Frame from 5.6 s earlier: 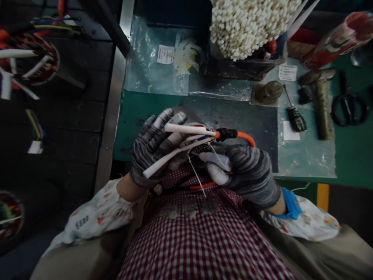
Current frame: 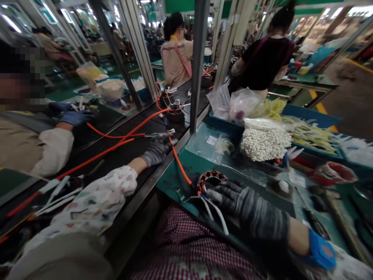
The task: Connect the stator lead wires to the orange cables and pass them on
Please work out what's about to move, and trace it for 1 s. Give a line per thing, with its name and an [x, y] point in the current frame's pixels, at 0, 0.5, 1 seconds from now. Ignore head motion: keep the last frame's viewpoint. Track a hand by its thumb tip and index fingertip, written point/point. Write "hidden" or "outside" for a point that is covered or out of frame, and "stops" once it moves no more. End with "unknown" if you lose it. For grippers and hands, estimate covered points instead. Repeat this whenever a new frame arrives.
right hand: [221, 214]/[204, 190] [214, 206]/[206, 199] [226, 260]/[214, 219]

